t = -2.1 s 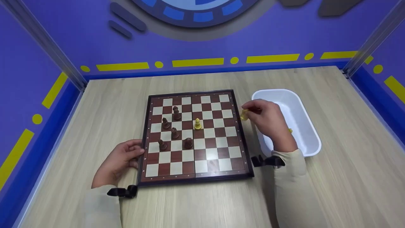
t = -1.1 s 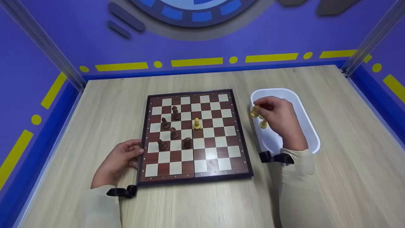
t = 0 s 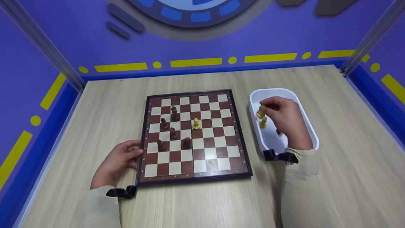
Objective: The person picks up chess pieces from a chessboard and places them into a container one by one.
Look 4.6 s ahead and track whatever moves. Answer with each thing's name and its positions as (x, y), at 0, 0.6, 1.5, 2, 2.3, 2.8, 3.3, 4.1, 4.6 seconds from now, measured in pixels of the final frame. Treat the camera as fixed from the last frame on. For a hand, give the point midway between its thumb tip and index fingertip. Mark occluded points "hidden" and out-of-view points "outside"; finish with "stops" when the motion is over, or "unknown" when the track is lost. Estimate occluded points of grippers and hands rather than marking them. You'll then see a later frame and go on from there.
yellow chess knight: (261, 111) (265, 112) (269, 113) (268, 142) stops
right hand: (264, 109) (267, 110) (272, 109) (271, 109) (269, 109) (259, 110) (247, 111) (232, 112) (225, 114)

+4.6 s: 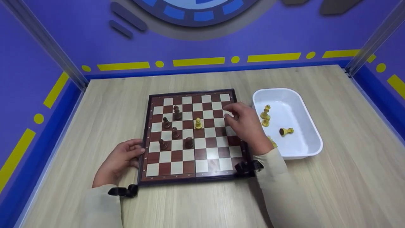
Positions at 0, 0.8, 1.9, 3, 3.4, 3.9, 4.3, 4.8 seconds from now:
yellow chess pawn: (198, 124) (198, 124) (198, 124) (199, 123) (201, 122) (204, 120) (208, 119) (213, 117)
right hand: (227, 114) (210, 118) (199, 123) (200, 121) (201, 120) (204, 118) (209, 115) (213, 113)

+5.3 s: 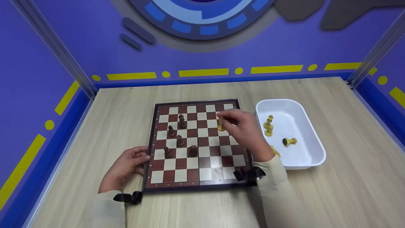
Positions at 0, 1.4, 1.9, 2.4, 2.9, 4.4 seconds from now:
yellow chess pawn: (221, 125) (238, 120) (244, 118) (250, 116) (255, 115) (266, 114)
right hand: (222, 121) (240, 114) (247, 111) (254, 109) (259, 108) (270, 108)

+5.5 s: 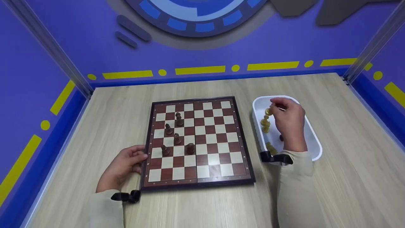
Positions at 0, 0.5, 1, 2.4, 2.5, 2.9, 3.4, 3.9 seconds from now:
yellow chess pawn: (270, 110) (273, 124) stops
right hand: (274, 105) (274, 105) (269, 105) (236, 113) (234, 115) (226, 119) (214, 126) (205, 134)

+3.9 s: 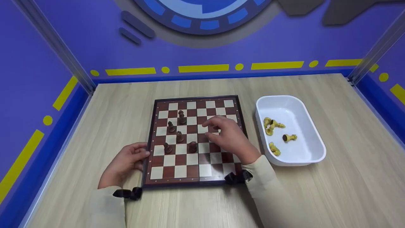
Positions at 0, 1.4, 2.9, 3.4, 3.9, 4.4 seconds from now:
dark brown chess knight: (192, 147) (192, 147) (205, 134) (214, 128) (224, 124) (235, 119)
right hand: (207, 132) (192, 147) (206, 134) (215, 128) (225, 122) (238, 117)

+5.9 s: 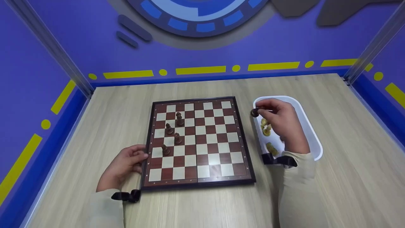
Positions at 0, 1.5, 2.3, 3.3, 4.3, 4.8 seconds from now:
dark brown chess knight: (255, 112) (269, 124) stops
right hand: (260, 110) (273, 109) (266, 110) (247, 112) (224, 117) (216, 120)

